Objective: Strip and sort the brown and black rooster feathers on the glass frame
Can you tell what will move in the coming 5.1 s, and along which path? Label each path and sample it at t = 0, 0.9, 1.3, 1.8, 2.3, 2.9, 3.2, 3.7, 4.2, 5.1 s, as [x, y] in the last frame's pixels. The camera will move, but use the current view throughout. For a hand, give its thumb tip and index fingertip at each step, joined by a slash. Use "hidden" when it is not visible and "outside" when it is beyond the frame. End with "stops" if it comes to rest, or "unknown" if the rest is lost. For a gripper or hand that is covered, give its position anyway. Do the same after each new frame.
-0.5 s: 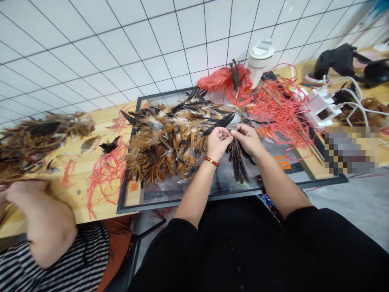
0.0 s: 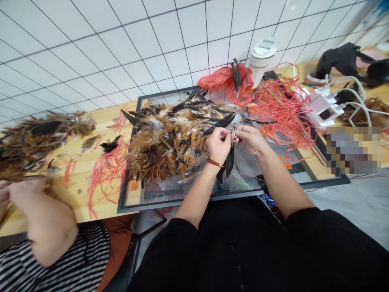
bunch of black feathers: [229, 159] [235, 154] [240, 98] [247, 54] [232, 63] stops
bunch of long black feathers: hidden hidden hidden hidden hidden hidden hidden hidden [237, 109] [210, 101]
left hand: [231, 133]/[229, 133] [237, 136]/[234, 135] [226, 125]/[230, 131] [228, 135]/[228, 134] [226, 136]/[228, 135] [229, 139]/[232, 137] [229, 139]/[233, 138] [229, 139]/[233, 138] [221, 129]/[223, 127] [208, 124]/[210, 122]
right hand: [234, 132]/[236, 134] [242, 123]/[242, 121] [237, 128]/[236, 130] [231, 101]/[233, 104] [230, 91]/[234, 84] [227, 115]/[225, 115] [228, 123]/[223, 121] [230, 123]/[228, 124] [235, 113]/[239, 117] [227, 133]/[229, 132]

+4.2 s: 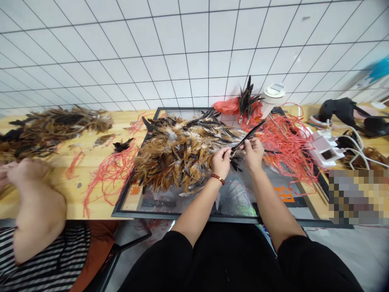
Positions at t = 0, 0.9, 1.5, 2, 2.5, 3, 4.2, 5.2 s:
bunch of long black feathers: [248, 135] [225, 124] [232, 128] [225, 128] [202, 125] [204, 124] [209, 125] [220, 126]
left hand: [230, 150]/[232, 148] [220, 143]/[221, 142] [223, 147]/[225, 145] [222, 147]/[225, 150] [215, 139]/[214, 144] [216, 140]/[215, 143] [218, 141]/[218, 144] [226, 145]/[224, 149]
right hand: [246, 138]/[248, 142] [236, 155]/[237, 154] [244, 147]/[238, 145] [245, 143]/[244, 134] [238, 147]/[233, 147] [233, 155]/[225, 155] [254, 138]/[252, 140] unknown

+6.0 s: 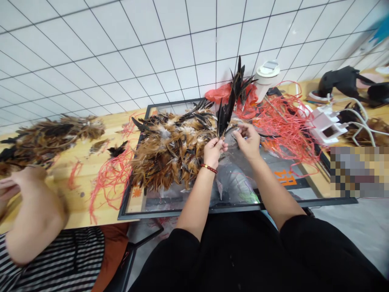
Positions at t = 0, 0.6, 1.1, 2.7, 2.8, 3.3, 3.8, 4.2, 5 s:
bunch of long black feathers: [226, 112] [198, 111] [184, 116] [206, 114] [206, 114] [215, 120] [188, 126] [193, 120] [218, 119]
left hand: [225, 139]/[224, 140] [211, 133]/[212, 135] [202, 133]/[204, 135] [221, 134]/[219, 138] [222, 135]/[221, 138] [229, 140]/[228, 144] [206, 135]/[207, 136] [208, 134]/[209, 135] [224, 138]/[224, 142]
right hand: [232, 133]/[235, 128] [246, 126]/[246, 123] [224, 142]/[226, 143] [243, 124]/[239, 130] [241, 126]/[238, 130] [225, 137]/[228, 138] [224, 147]/[226, 147] [226, 138]/[230, 141] [222, 139]/[225, 139]

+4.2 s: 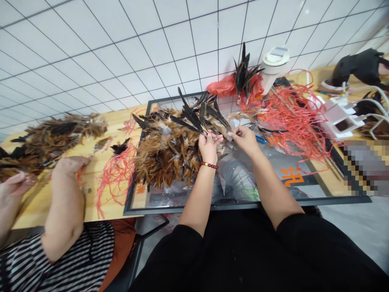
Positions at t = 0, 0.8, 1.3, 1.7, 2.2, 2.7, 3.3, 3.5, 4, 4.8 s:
bunch of long black feathers: [193, 116] [220, 114] [230, 108] [241, 105] [241, 110] [207, 119] [155, 131] [153, 133] [157, 133] [148, 137]
handful of loose dark feathers: hidden hidden hidden hidden hidden hidden hidden [202, 103] [189, 111] [230, 137]
left hand: [210, 130]/[210, 131] [226, 134]/[227, 138] [233, 138]/[232, 144] [235, 139]/[234, 144] [240, 142]/[238, 146] [223, 131]/[224, 135] [186, 131]/[190, 134] [182, 131]/[188, 134] [188, 132]/[197, 136] [179, 132]/[188, 136]
right hand: [229, 134]/[233, 137] [224, 135]/[227, 135] [228, 135]/[230, 141] [228, 133]/[231, 137] [231, 131]/[234, 135] [222, 150]/[220, 129] [225, 127]/[223, 125] [215, 111]/[211, 110] [196, 113]/[189, 105] [237, 130]/[225, 132]

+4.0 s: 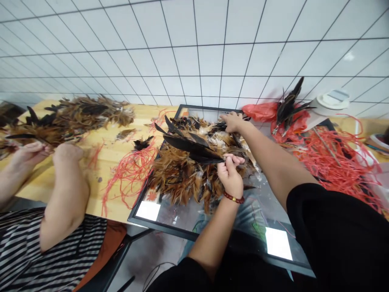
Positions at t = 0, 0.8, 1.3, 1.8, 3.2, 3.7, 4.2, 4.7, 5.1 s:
bunch of long black feathers: [193, 147] [184, 148] [184, 154] [188, 150] [201, 143] [255, 148] [258, 141] [226, 140] [220, 140]
handful of loose dark feathers: [220, 126] [262, 170] [271, 177] stops
small clump of black feathers: hidden hidden [214, 127] [245, 113] [254, 153] [277, 151] stops
left hand: [229, 156]/[234, 161] [219, 153]/[224, 157] [217, 157]/[224, 158] [222, 156]/[227, 158] [237, 157]/[241, 160] [261, 171]/[262, 175] [262, 168]/[263, 172] [244, 157]/[247, 160] [242, 155]/[245, 158]
right hand: [227, 130]/[221, 119] [272, 163]/[257, 160] [221, 126]/[217, 121] [254, 121]/[250, 120] [260, 140]/[251, 137] [280, 172]/[269, 167] [283, 168]/[288, 158] [260, 183]/[264, 182] [267, 176]/[267, 179]

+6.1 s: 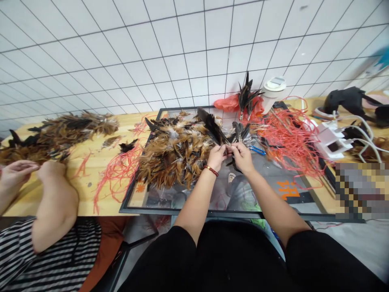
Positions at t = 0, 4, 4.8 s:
bunch of long black feathers: [212, 127] [223, 129] [231, 135]
left hand: [226, 145]/[227, 148] [230, 150]/[231, 153] [240, 160]/[233, 164]
right hand: [231, 147]/[229, 149] [282, 261]/[282, 257] [231, 154]/[234, 161]

